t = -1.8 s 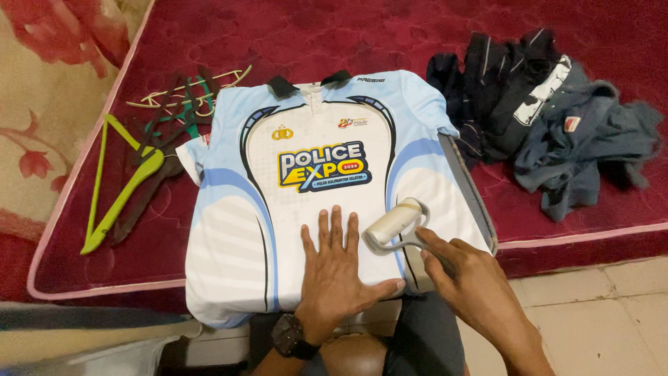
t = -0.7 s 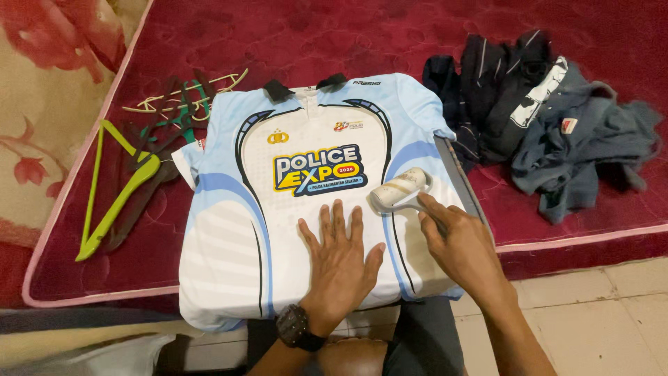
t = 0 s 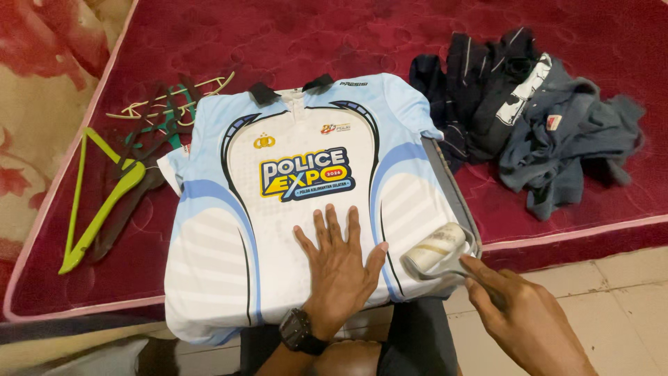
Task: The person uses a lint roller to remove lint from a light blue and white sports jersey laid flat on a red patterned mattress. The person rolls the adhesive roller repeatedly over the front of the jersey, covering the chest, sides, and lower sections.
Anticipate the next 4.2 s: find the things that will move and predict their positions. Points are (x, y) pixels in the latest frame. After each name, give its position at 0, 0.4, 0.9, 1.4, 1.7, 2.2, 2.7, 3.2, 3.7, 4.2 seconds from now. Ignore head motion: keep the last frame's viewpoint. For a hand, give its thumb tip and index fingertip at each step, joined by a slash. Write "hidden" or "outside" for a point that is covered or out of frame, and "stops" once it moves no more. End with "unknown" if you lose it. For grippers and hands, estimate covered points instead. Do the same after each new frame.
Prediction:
lint roller with gray handle: (439, 255) (431, 244) (400, 183) (419, 204) (417, 200) (425, 205) (458, 241) (447, 236) (445, 252) (453, 254)
left hand: (383, 245)/(348, 208) (387, 251)/(352, 211) (385, 251)/(350, 210) (385, 252)/(349, 213) (386, 250)/(349, 210) (386, 249)/(350, 210) (391, 252)/(349, 210) (397, 261)/(347, 210) (396, 263)/(348, 212) (392, 253)/(347, 211)
right hand: (466, 285)/(466, 253) (457, 269)/(455, 242) (419, 205)/(418, 182) (446, 228)/(444, 207) (441, 223)/(440, 202) (454, 225)/(450, 203) (490, 267)/(487, 238) (477, 261)/(477, 237) (480, 283)/(475, 253) (487, 285)/(489, 256)

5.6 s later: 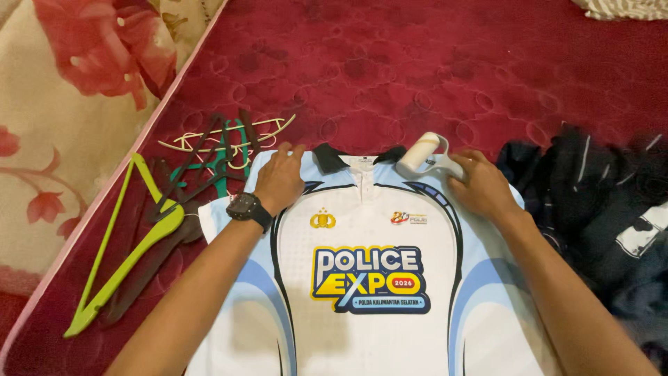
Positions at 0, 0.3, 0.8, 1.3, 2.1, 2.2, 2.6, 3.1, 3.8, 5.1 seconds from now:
lint roller with gray handle: (426, 157) (422, 138) (417, 76) (425, 47) (377, 168) (372, 173) (375, 176) (391, 208) (419, 254) (376, 194)
light blue and white sports jersey: (369, 324) (366, 317) (357, 258) (356, 209) (356, 228) stops
left hand: (293, 178)/(302, 146) (287, 154)/(292, 150) (276, 101)/(278, 100) (292, 92)/(290, 69) (350, 238)/(329, 200) (356, 246)/(331, 206) (364, 259)/(332, 210) unknown
right hand: (451, 181)/(454, 157) (444, 161)/(449, 147) (447, 102)/(449, 90) (452, 74)/(456, 58) (396, 192)/(407, 167) (388, 194)/(394, 168) (387, 195)/(387, 179) (407, 230)/(404, 210) (440, 288)/(437, 260) (389, 220)/(389, 195)

